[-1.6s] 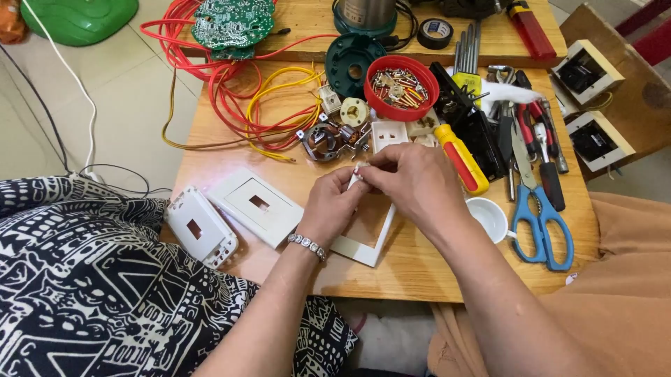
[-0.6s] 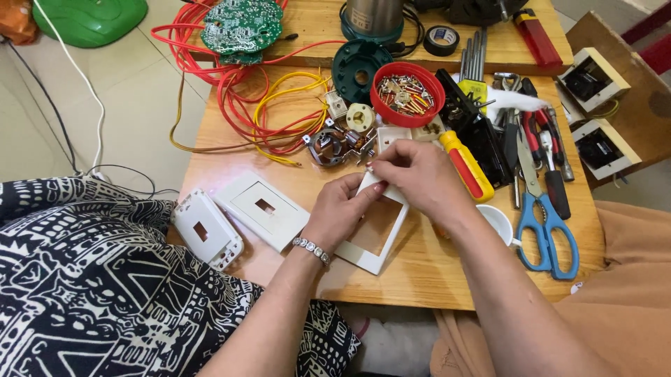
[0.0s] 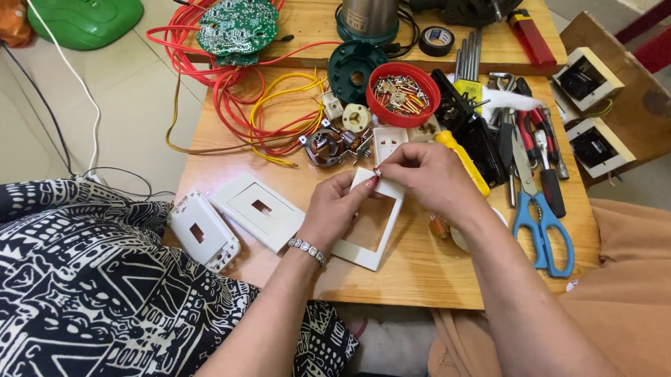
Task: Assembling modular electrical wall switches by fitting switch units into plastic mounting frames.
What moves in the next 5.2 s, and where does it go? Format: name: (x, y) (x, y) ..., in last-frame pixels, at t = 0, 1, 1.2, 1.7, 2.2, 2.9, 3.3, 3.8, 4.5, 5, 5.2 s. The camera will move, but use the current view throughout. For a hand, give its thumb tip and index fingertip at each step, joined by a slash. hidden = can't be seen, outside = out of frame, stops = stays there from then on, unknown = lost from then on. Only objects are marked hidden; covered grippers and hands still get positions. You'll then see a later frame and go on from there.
white rectangular plastic switch frame: (370, 219) (368, 221) (366, 216) (372, 222) (364, 216) (358, 197) (356, 190) (356, 189) (357, 195) stops
left hand: (372, 188)/(374, 182) (372, 191)/(375, 186) (370, 187)/(370, 184) (375, 192)/(378, 188) (366, 184)/(367, 185) (342, 159)/(342, 164) (338, 160)/(338, 159) (337, 158)/(337, 159) (341, 162)/(340, 161) (338, 160)/(340, 159) (344, 162)/(344, 159)
right hand: (384, 173)/(387, 172) (370, 171)/(367, 160) (383, 168)/(381, 164) (380, 174)/(371, 163) (389, 174)/(381, 165) (398, 158)/(395, 149) (400, 154)/(398, 146) (382, 169)/(387, 162) (379, 157)/(385, 148) (381, 166)/(386, 157) (385, 160)/(389, 153)

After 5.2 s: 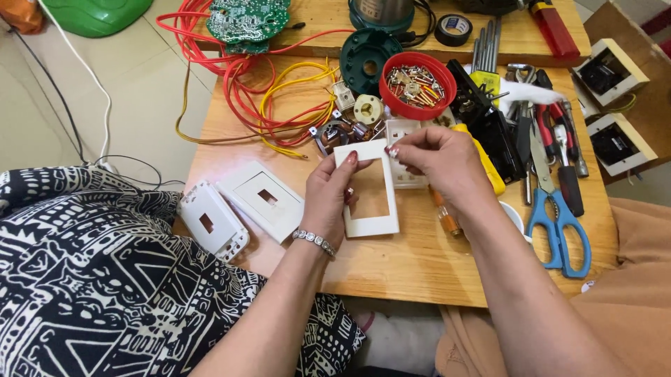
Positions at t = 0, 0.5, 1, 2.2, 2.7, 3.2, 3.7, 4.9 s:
white rectangular plastic switch frame: (367, 188) (373, 194) (368, 187) (371, 192) (371, 192) (366, 182) (378, 170) (375, 179)
left hand: (352, 155)/(352, 153) (364, 161)/(363, 157) (351, 154)/(352, 154) (357, 156)/(359, 157) (357, 156)/(359, 154) (346, 144)/(349, 146) (371, 146)/(362, 143) (330, 148)/(373, 141)
right hand: (394, 154)/(399, 147) (393, 151)/(400, 145) (396, 158)/(401, 151) (390, 147)/(388, 134) (392, 145)/(389, 135) (383, 143)/(382, 129) (386, 156)/(387, 146) (406, 142)/(409, 133)

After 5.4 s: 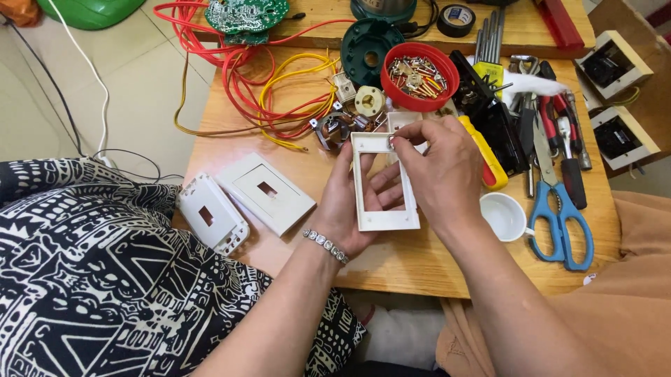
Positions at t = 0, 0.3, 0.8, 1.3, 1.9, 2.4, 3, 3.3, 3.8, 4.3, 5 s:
left hand: (345, 142)/(382, 140) (352, 150)/(387, 148) (352, 150)/(387, 157) (340, 144)/(373, 154) (350, 152)/(390, 151) (349, 149)/(380, 146) (346, 143)/(378, 136) (346, 145)/(377, 137) (351, 157)/(387, 155) (340, 148)/(375, 145) (347, 148)/(369, 147)
right hand: (403, 141)/(401, 136) (377, 146)/(381, 145) (368, 148)/(367, 144) (356, 158)/(356, 155) (377, 143)/(383, 144) (369, 145)/(368, 140) (400, 141)/(401, 141) (389, 143)/(393, 143) (370, 147)/(376, 148) (419, 133)/(420, 133) (391, 147)/(392, 150)

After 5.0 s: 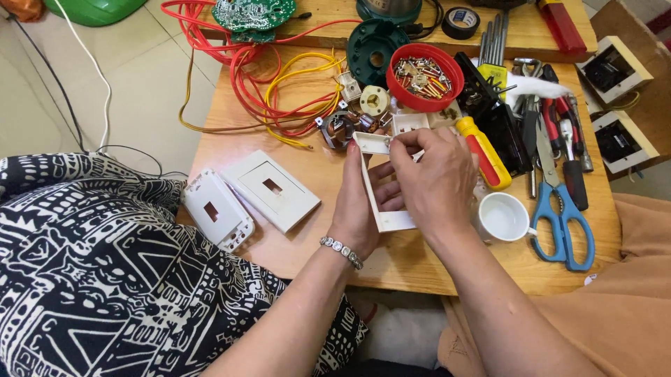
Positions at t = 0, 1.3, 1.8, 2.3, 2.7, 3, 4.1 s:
left hand: (353, 144)/(374, 144) (352, 131)/(392, 142) (359, 137)/(386, 147) (346, 131)/(376, 132) (344, 130)/(370, 128) (352, 132)/(373, 137) (361, 142)/(376, 152)
right hand: (397, 144)/(397, 147) (396, 144)/(397, 146) (397, 145)/(397, 148) (385, 138)/(390, 139) (383, 142)/(381, 136) (381, 144)/(382, 140) (389, 147)/(392, 147)

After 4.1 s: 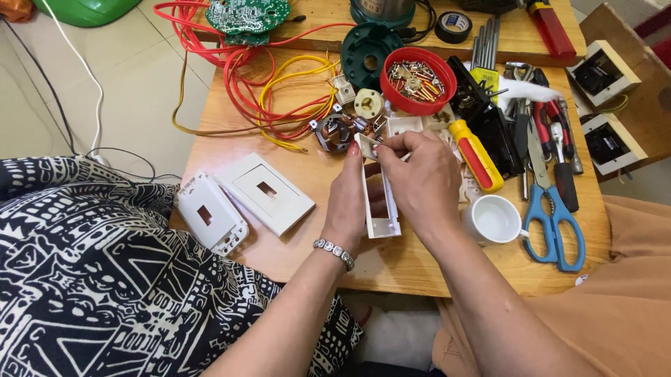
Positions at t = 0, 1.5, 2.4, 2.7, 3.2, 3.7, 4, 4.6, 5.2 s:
white rectangular plastic switch frame: (377, 187) (373, 192) (371, 190) (371, 191) (366, 185) (353, 177) stops
left hand: (352, 146)/(368, 156) (355, 150)/(376, 150) (359, 145)/(377, 144) (357, 142)/(379, 144) (345, 143)/(359, 150) (316, 141)/(345, 140) (322, 141)/(348, 140) (318, 141)/(347, 131) (319, 141)/(350, 131)
right hand: (380, 151)/(383, 151) (378, 151)/(379, 151) (379, 149)/(380, 152) (382, 148)/(385, 153) (371, 149)/(370, 147) (389, 150)/(390, 150) (370, 155)/(374, 157) (365, 158)/(371, 161) (361, 158)/(364, 162)

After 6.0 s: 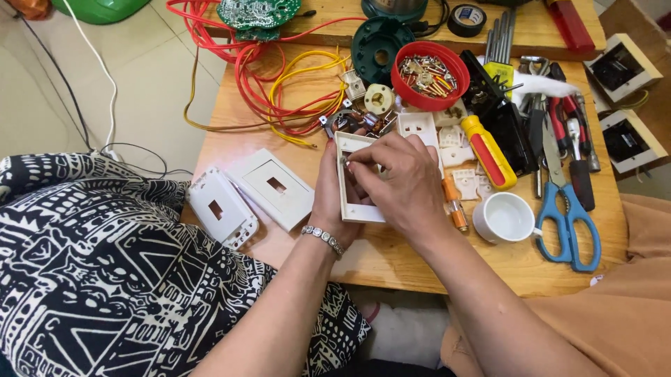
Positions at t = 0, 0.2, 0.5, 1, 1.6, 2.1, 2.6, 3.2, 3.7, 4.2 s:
left hand: (326, 139)/(365, 138) (335, 144)/(371, 145) (333, 134)/(371, 138) (336, 137)/(371, 137) (330, 137)/(366, 144) (339, 139)/(371, 147) stops
right hand: (353, 165)/(351, 162) (356, 159)/(355, 156) (352, 156)/(355, 155) (347, 159)/(350, 159) (351, 153)/(354, 152) (360, 149)/(365, 153) (369, 149)/(375, 152) (377, 151)/(382, 151) (364, 147)/(366, 147) (373, 145)/(378, 144)

